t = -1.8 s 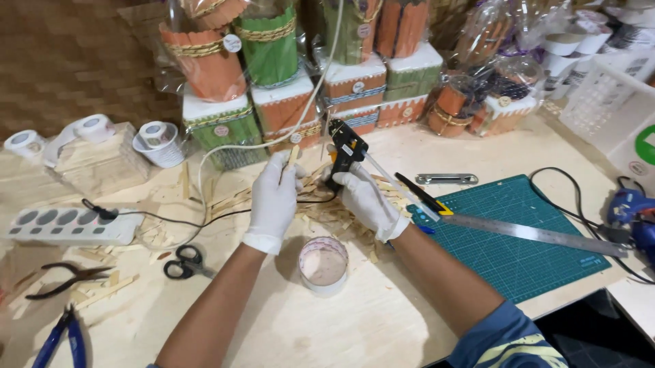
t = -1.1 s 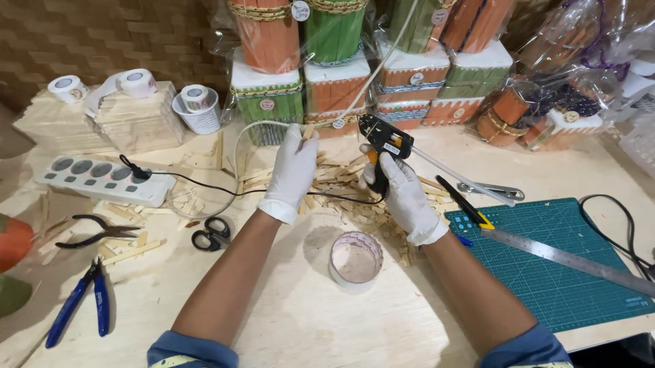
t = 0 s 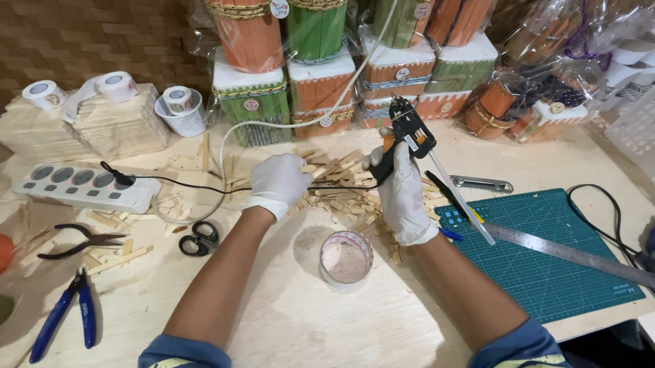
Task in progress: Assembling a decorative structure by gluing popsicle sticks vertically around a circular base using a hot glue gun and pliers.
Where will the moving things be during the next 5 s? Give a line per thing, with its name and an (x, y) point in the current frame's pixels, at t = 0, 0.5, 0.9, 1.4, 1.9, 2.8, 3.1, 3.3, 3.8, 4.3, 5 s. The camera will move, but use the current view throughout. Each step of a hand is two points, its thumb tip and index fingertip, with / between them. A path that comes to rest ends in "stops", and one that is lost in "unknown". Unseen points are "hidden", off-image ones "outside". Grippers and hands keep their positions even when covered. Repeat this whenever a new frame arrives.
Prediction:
black hot glue gun: (407, 133) (389, 136) (365, 143) (355, 145) (353, 145) (343, 152) (339, 153) (335, 155) (337, 155) (334, 157) (336, 160)
left hand: (311, 176)/(303, 174) (304, 159)/(298, 150) (314, 157)/(313, 156) (309, 169)/(308, 177) (312, 172)/(308, 156) (317, 153)/(305, 139) (315, 152)/(302, 138) (315, 149)/(302, 137) (317, 150)/(303, 137) (313, 148)/(300, 135) (307, 145)/(297, 136)
right hand: (406, 138)/(382, 133) (395, 145)/(366, 140) (384, 149)/(352, 146) (381, 151)/(347, 149) (380, 151)/(345, 151) (371, 159)/(339, 163) (370, 158)/(338, 162) (367, 157)/(334, 163) (366, 157)/(338, 164) (359, 162)/(339, 166) (351, 173)/(345, 187)

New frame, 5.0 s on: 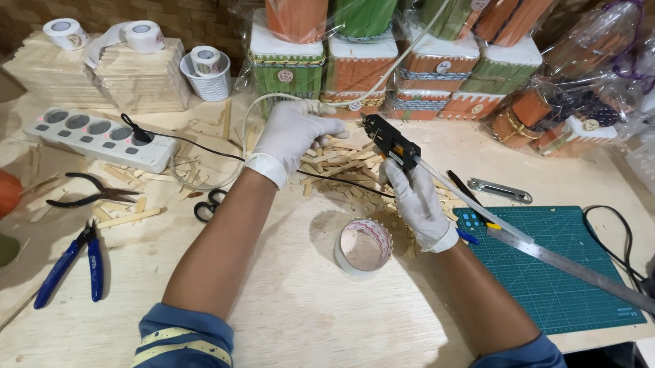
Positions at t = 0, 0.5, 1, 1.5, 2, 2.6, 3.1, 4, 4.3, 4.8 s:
black hot glue gun: (392, 143) (388, 145) (399, 142) (368, 142) (314, 123) (236, 161) (230, 161) (258, 169) stops
short popsicle stick piece: (346, 121) (348, 117) (309, 83) (237, 45) (227, 48) (61, 7) (135, 14) (209, 36) (292, 68) (262, 46)
left hand: (346, 126)/(333, 115) (338, 120)/(330, 109) (297, 89)/(292, 77) (226, 62)/(222, 43) (201, 52)/(208, 35) (18, 17)/outside (105, 18)/(96, 2) (188, 38)/(184, 25) (265, 64)/(267, 54) (244, 65)/(247, 72)
right hand: (386, 161)/(377, 174) (387, 165)/(383, 177) (408, 149)/(374, 156) (375, 162)/(350, 152) (323, 152)/(325, 146) (271, 167)/(246, 144) (248, 171)/(244, 145) (326, 112)/(324, 111) (304, 106)/(300, 79) (543, 122)/(549, 125)

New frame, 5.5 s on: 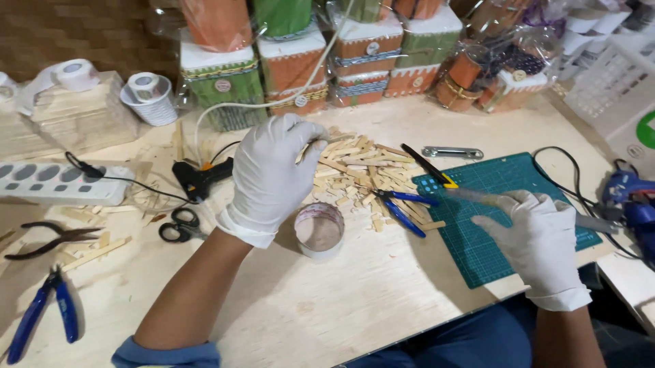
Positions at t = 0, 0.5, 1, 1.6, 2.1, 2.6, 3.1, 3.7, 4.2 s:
short popsicle stick piece: (336, 138) (381, 186) (394, 192) (388, 181) (406, 203) (411, 203) (428, 216) (432, 204) (414, 205)
left hand: (318, 140)/(319, 140) (362, 184)/(366, 185) (377, 198)/(378, 196) (378, 186)/(380, 180) (403, 207)/(402, 200) (409, 215)/(407, 203) (413, 232)/(408, 215) (417, 210)/(413, 207) (413, 207)/(409, 203)
right hand: (474, 219)/(489, 198) (486, 239)/(478, 223) (395, 239)/(399, 235) (434, 233)/(437, 229) (398, 210)/(404, 200) (399, 216)/(407, 204) (409, 231)/(409, 217) (417, 209)/(425, 212) (409, 208)/(410, 202)

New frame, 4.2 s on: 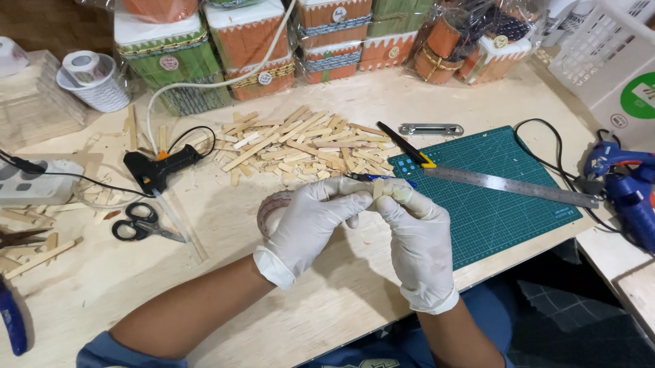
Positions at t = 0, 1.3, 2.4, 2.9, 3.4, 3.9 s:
ring base partly covered with sticks: (276, 214) (297, 208) (332, 216) stops
short popsicle stick piece: (379, 191) (366, 220) (339, 236) stops
left hand: (377, 194)/(375, 189) (319, 224)/(313, 227) (345, 252)/(344, 246) (344, 255)/(347, 236) (344, 253)/(346, 240) (343, 250)/(347, 236)
right hand: (372, 195)/(373, 189) (375, 228)/(376, 219) (356, 244)/(360, 236) (355, 243)/(365, 234) (353, 245)/(380, 225) (354, 243)/(382, 223)

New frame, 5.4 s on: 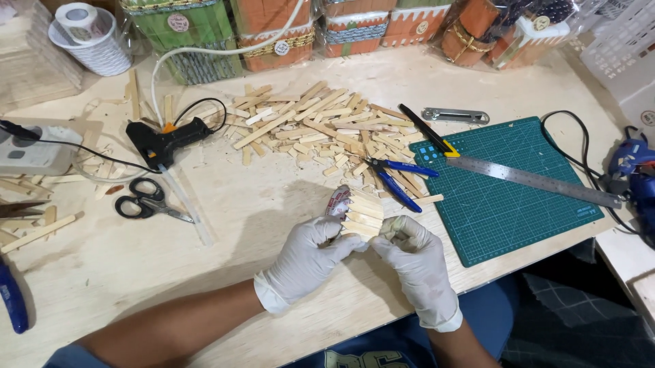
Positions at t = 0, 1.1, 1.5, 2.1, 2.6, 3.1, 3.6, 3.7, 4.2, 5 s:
left hand: (361, 240)/(367, 243) (358, 233)/(367, 235) (362, 236)/(367, 239) (365, 238)/(369, 244) (363, 237)/(373, 232) (357, 235)/(363, 224) (359, 236)/(372, 238) (358, 240)/(369, 234) (357, 234)/(366, 227) (360, 247)/(351, 240)
right hand: (372, 241)/(380, 235) (378, 247)/(382, 234) (376, 249)/(378, 238) (376, 250)/(380, 243) (377, 248)/(383, 242) (380, 249)/(384, 238) (383, 251)/(386, 235) (382, 252)/(384, 236) (380, 250)/(384, 234) (418, 246)/(418, 233)

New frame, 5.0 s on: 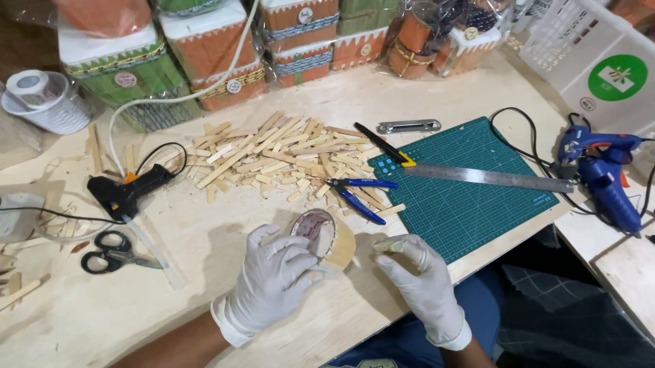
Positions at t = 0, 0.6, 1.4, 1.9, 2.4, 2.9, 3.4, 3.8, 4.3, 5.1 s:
small blue-handled cutting pliers: (355, 192) (355, 190) (403, 172) (402, 176) (398, 178) (399, 178) (398, 178) (392, 179) (416, 177) (416, 177)
long popsicle stick: hidden hidden hidden hidden hidden (285, 134) (245, 109) (230, 82) (346, 136) (359, 131)
left hand: (321, 271)/(312, 264) (323, 282)/(330, 268) (307, 244)/(300, 220) (254, 197)/(249, 176) (284, 165)/(284, 145) (277, 155)/(274, 147) (239, 131)/(239, 122) (232, 118)/(228, 108) (274, 137)/(272, 130) (263, 148)/(266, 141)
right hand: (376, 261)/(376, 249) (354, 214)/(371, 170) (401, 185)/(413, 159) (403, 190)/(415, 160) (400, 194)/(411, 166) (400, 191)/(412, 166) (397, 195)/(413, 169) (379, 189)/(388, 167) (339, 140)/(337, 146) (357, 141)/(358, 146)

